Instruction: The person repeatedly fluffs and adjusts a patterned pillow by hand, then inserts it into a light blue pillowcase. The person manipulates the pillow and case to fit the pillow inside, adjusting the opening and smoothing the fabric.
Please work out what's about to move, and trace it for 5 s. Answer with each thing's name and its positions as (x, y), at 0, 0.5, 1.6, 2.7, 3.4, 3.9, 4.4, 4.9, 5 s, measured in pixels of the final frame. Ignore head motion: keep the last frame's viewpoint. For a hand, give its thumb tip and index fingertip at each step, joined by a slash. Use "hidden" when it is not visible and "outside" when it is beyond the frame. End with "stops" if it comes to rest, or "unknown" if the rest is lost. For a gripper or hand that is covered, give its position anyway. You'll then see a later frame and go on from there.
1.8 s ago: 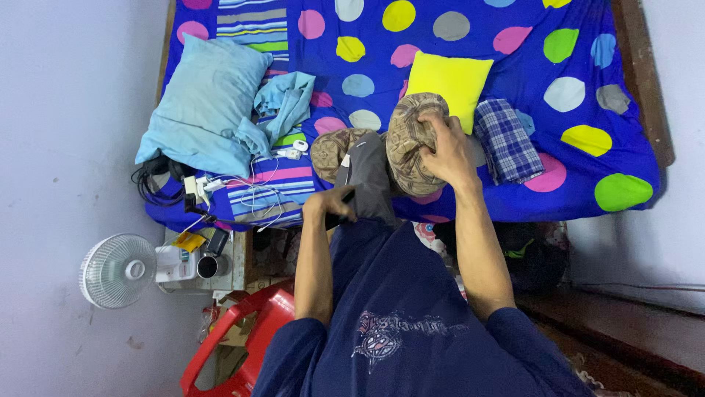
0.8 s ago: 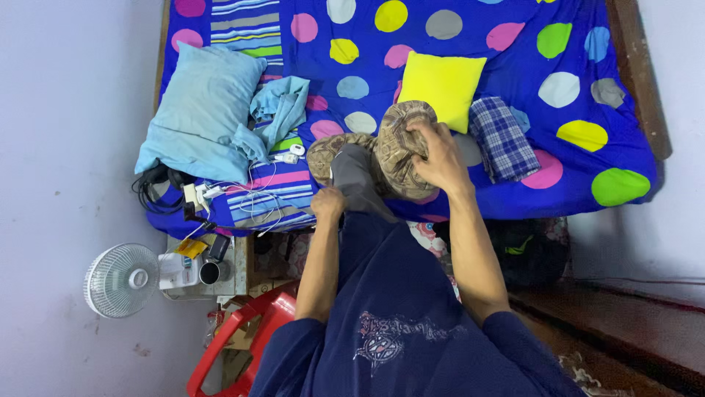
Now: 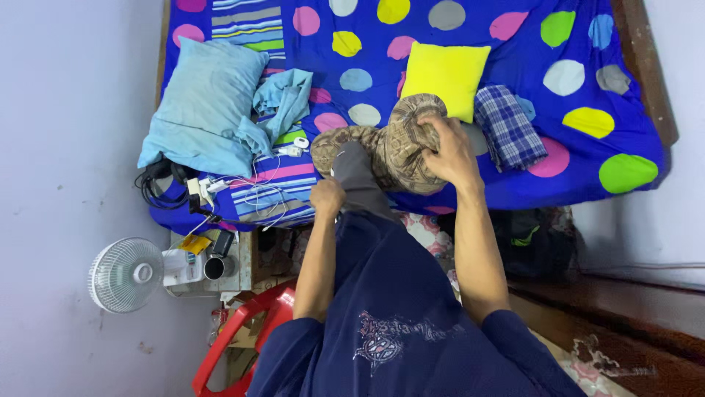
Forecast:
brown patterned bolster pillow: (392, 152) (396, 152) (379, 117) (335, 89) (358, 102) (345, 112) stops
left hand: (335, 185)/(330, 185) (340, 184)/(320, 166) (376, 143)/(361, 113) (315, 109)/(304, 94) (358, 129)/(270, 83) (325, 106)/(298, 89) (322, 111)/(297, 92) (326, 107)/(298, 89) (330, 111)/(306, 92)
right hand: (427, 150)/(423, 121) (426, 151)/(422, 121) (380, 165)/(419, 93) (434, 42)/(451, 0) (414, 47)/(404, 47) outside (434, 72)/(446, 32) (388, 62)/(402, 5) (377, 80)/(387, 34)

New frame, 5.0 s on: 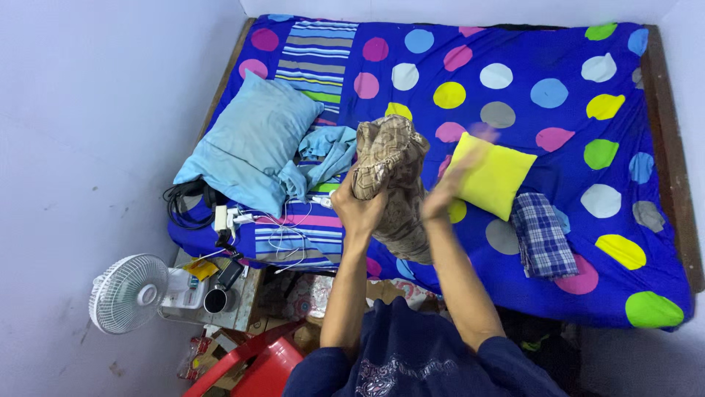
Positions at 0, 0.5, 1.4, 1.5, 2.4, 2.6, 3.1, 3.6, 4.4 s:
brown patterned bolster pillow: (397, 187) (396, 196) (394, 195) (393, 192) (388, 203) (385, 198) (386, 201) (354, 203) (448, 185)
left hand: (383, 179)/(366, 158) (381, 185)/(369, 164) (381, 181)/(365, 160) (388, 180)/(372, 162) (374, 187)/(360, 167) (370, 187)/(355, 165) (362, 190)/(346, 170) (316, 216)/(301, 195) (442, 205)/(420, 157)
right hand: (433, 165)/(449, 129) (410, 181)/(411, 167) (482, 167)/(498, 138) (412, 171)/(420, 143) (431, 183)/(424, 171) (455, 184)/(456, 173) (425, 217)/(425, 213) (420, 224)/(406, 221) (442, 225)/(464, 195)

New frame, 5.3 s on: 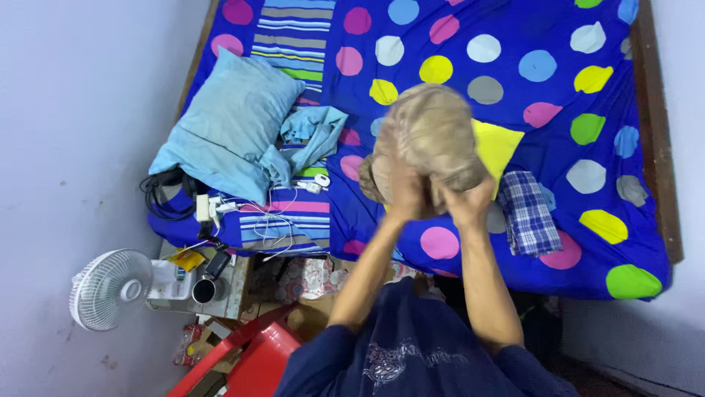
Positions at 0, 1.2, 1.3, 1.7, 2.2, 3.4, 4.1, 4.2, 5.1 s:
brown patterned bolster pillow: (426, 152) (429, 163) (430, 160) (422, 133) (452, 155) (431, 149) (433, 141) (434, 137) (343, 167)
left hand: (391, 170)/(369, 147) (370, 174)/(370, 153) (391, 168)/(366, 148) (370, 153)/(383, 172) (303, 179)/(285, 165) (378, 178)/(383, 165) (351, 168)/(352, 149) (347, 168)/(335, 138) (301, 168)/(295, 151)
right hand: (441, 170)/(462, 153) (446, 177)/(483, 149) (443, 175)/(482, 142) (432, 213)/(481, 142) (448, 180)/(466, 163) (433, 177)/(440, 162) (442, 167)/(451, 150) (433, 168)/(436, 155) (424, 130)/(389, 102)

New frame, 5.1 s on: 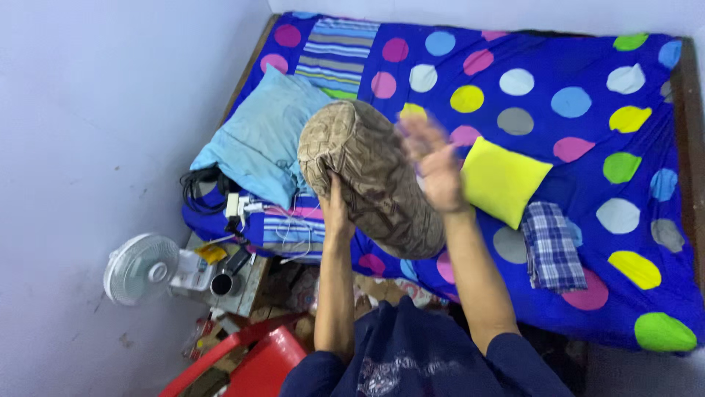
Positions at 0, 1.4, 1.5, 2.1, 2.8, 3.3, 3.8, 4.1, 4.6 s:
brown patterned bolster pillow: (372, 179) (389, 171) (386, 168) (359, 184) (423, 184) (430, 186) (446, 175) (461, 175) (471, 162)
left hand: (332, 175)/(329, 160) (356, 183)/(366, 169) (352, 188)/(368, 174) (261, 207)/(267, 191) (379, 172)/(350, 149) (425, 174)/(419, 146) (405, 180)/(404, 164) (352, 172)/(343, 151) (348, 188)/(343, 171)
right hand: (454, 148)/(422, 120) (439, 199)/(437, 187) (442, 204)/(441, 193) (501, 214)/(483, 189) (420, 214)/(471, 181) (431, 221)/(450, 190) (454, 208)/(479, 184) (478, 191)/(518, 165) (486, 176)/(539, 153)

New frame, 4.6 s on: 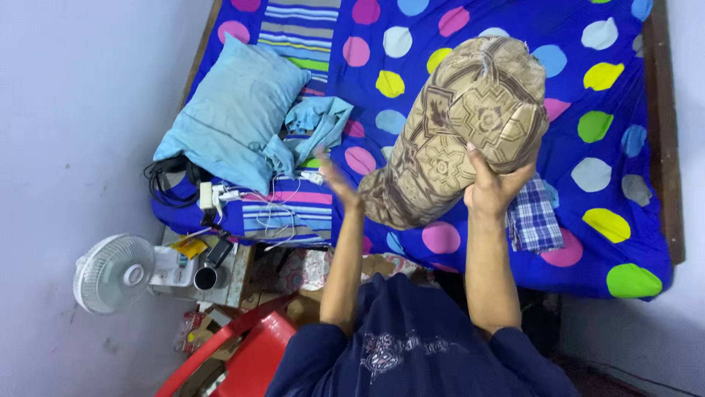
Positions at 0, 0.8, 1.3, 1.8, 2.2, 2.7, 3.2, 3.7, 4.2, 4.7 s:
brown patterned bolster pillow: (452, 138) (467, 132) (472, 134) (402, 137) (358, 148) (354, 143) (364, 124) (332, 112) (334, 117) (309, 147)
left hand: (324, 170)/(317, 152) (373, 180)/(365, 174) (354, 169)/(347, 154) (370, 136)/(351, 113) (328, 145)/(314, 130) (322, 152)/(309, 137) (344, 140)/(325, 121) (293, 148)/(299, 116) (302, 150)/(331, 103) (222, 163)/(235, 134)
right hand: (468, 152)/(522, 123) (504, 142)/(565, 114) (505, 145)/(558, 92) (514, 58)/outside (423, 159)/(409, 118) (472, 151)/(465, 131) (482, 179)/(479, 167) (445, 178)/(445, 164) (383, 208)/(375, 208) (495, 165)/(483, 165)

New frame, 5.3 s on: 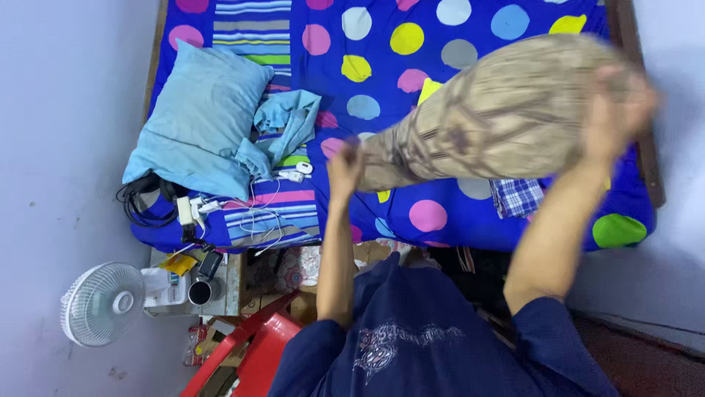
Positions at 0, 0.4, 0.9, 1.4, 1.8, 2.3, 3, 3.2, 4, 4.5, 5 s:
brown patterned bolster pillow: (479, 127) (438, 134) (439, 135) (441, 126) (433, 121) (366, 139) (331, 142) (328, 147) (318, 130) (304, 144) (344, 131)
left hand: (364, 149)/(354, 154) (322, 149)/(298, 115) (382, 159)/(378, 144) (407, 158)/(408, 145) (397, 166)/(388, 153) (363, 150)/(328, 129) (293, 165)/(281, 152) (279, 169)/(277, 154) (270, 148)/(274, 131) (232, 198)/(240, 164) (299, 158)/(303, 147)
right hand: (596, 57)/(589, 72) (486, 83)/(496, 103) (488, 82)/(500, 99) (510, 36)/(525, 73) (514, 4)/(516, 43) (347, 101)/(345, 77) (417, 113)/(400, 100) (385, 146)/(376, 124) (389, 171)/(399, 149) (384, 168)/(390, 160) (418, 158)/(420, 125)

